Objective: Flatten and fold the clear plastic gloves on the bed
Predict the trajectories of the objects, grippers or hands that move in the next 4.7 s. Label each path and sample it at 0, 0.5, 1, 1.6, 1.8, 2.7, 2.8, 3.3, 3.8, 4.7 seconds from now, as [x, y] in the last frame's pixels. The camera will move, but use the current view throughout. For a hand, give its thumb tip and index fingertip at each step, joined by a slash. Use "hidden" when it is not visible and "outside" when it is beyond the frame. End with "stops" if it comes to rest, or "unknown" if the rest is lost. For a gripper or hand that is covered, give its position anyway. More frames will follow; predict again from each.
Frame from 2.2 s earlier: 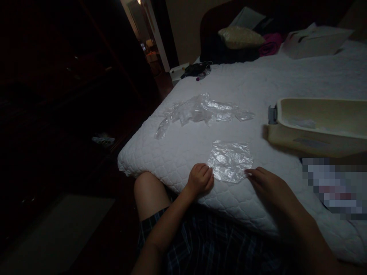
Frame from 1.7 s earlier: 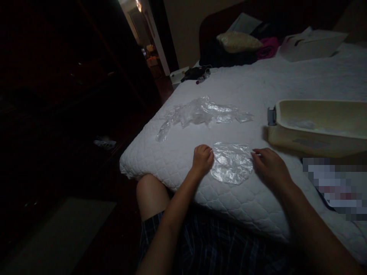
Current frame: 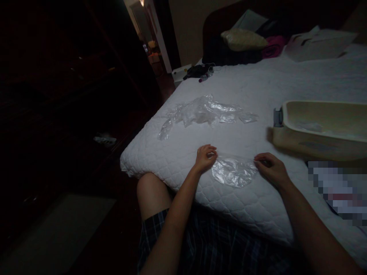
left hand: [215, 156]/[217, 156] [212, 156]/[216, 155] [213, 155]/[216, 155] [221, 170]/[225, 161] [221, 170]/[224, 162] [212, 160]/[212, 157] [212, 159]/[211, 158] [215, 162]/[211, 160] [214, 164]/[213, 161] [214, 166]/[215, 162]
right hand: [256, 162]/[256, 160] [257, 162]/[255, 161] [232, 171]/[232, 155] [223, 177]/[224, 161] [228, 173]/[228, 159] [259, 165]/[260, 160] [256, 166]/[257, 165] [252, 167]/[258, 171] [247, 171]/[250, 172] [246, 174]/[250, 174]

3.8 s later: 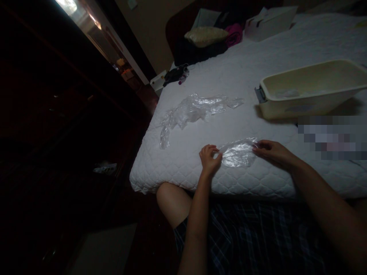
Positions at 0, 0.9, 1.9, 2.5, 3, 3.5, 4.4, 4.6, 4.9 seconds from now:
clear plastic glove: [238, 153] [237, 155] [240, 158] [237, 160] [236, 160] [234, 159] [236, 152] stops
left hand: [220, 154]/[218, 151] [220, 155]/[220, 152] [217, 156]/[221, 154] [217, 156]/[222, 155] [229, 161]/[231, 152] [228, 166]/[224, 154] [224, 167]/[220, 153] stops
right hand: [252, 149]/[254, 149] [252, 152]/[254, 151] [257, 152]/[253, 150] [233, 170]/[231, 155] [233, 172]/[231, 157] [232, 172]/[230, 156] [224, 168]/[218, 154] [219, 168]/[215, 153] [221, 164]/[217, 152]

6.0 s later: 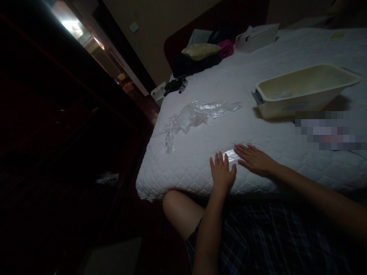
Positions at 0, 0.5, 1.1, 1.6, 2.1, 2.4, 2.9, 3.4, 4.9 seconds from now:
left hand: [235, 166]/[226, 154] [234, 165]/[226, 154] [232, 166]/[224, 156] [232, 166]/[225, 157] [233, 167]/[228, 157] [238, 172]/[235, 162] [232, 166]/[235, 160] [235, 162]/[236, 158] [234, 156]/[234, 159]
right hand: [238, 162]/[232, 149] [252, 155]/[248, 140] [252, 152]/[249, 142] [253, 149]/[253, 137] [250, 160]/[241, 155] [249, 159]/[239, 156] [250, 159]/[242, 158] [251, 158]/[242, 156] [245, 154]/[245, 151]

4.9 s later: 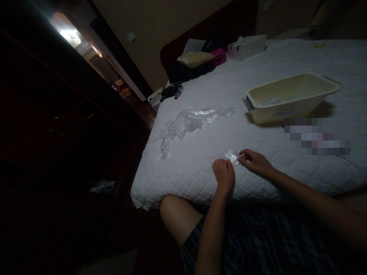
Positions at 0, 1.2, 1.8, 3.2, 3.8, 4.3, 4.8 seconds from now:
left hand: [228, 161]/[229, 165] [234, 165]/[235, 162] [235, 165]/[236, 160] [233, 165]/[231, 155] [232, 164]/[232, 160] [228, 161]/[230, 161] [228, 163]/[230, 162]
right hand: [239, 159]/[239, 157] [241, 160]/[240, 161] [242, 161]/[239, 157] [241, 165]/[234, 160] [247, 163]/[241, 159] [247, 160]/[244, 152] [239, 157]/[242, 154]

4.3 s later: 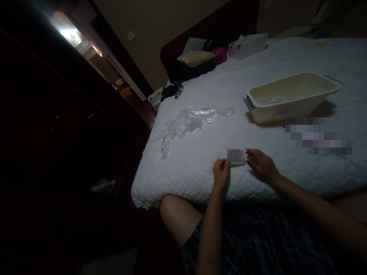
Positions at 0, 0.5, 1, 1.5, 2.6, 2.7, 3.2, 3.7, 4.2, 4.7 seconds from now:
clear plastic glove: [236, 157] [237, 159] [246, 154] [295, 110] [294, 103] [289, 105] [289, 107] [287, 99] stops
left hand: [227, 161]/[229, 161] [228, 163]/[230, 162] [235, 164]/[238, 162] [252, 143]/[250, 136] [250, 145]/[249, 138] [250, 145]/[249, 138] [251, 145]/[249, 138] [252, 144]/[249, 137] [222, 169]/[220, 161] [176, 157]/[176, 154]
right hand: [246, 160]/[244, 152] [239, 157]/[241, 154] [249, 151]/[250, 151] [299, 106]/[301, 104] [300, 97]/[294, 98] [296, 101]/[292, 103] [292, 104]/[291, 104] [261, 127]/[253, 126] [226, 154]/[223, 146] [224, 159]/[222, 150]

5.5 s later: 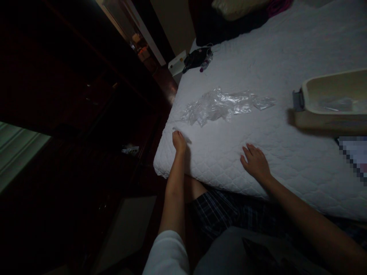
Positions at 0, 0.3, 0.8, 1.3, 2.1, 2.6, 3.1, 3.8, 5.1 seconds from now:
clear plastic glove: [182, 134] [193, 136] [240, 148] [245, 155] [245, 155] [241, 161] [251, 153] [240, 151] [245, 158]
left hand: [179, 132]/[182, 133] [189, 127]/[193, 132] [224, 138]/[226, 144] [234, 152]/[231, 150] [228, 152]/[230, 150] [225, 150]/[229, 150] [225, 149]/[228, 151] [234, 151]/[232, 151] [223, 148]/[228, 150]
right hand: [242, 156]/[242, 147] [242, 156]/[243, 148] [243, 157]/[244, 150] [248, 156]/[260, 144] [250, 160]/[258, 152] [255, 161]/[252, 159] [270, 150]/[266, 156] [257, 153]/[247, 153] [270, 149]/[273, 144]

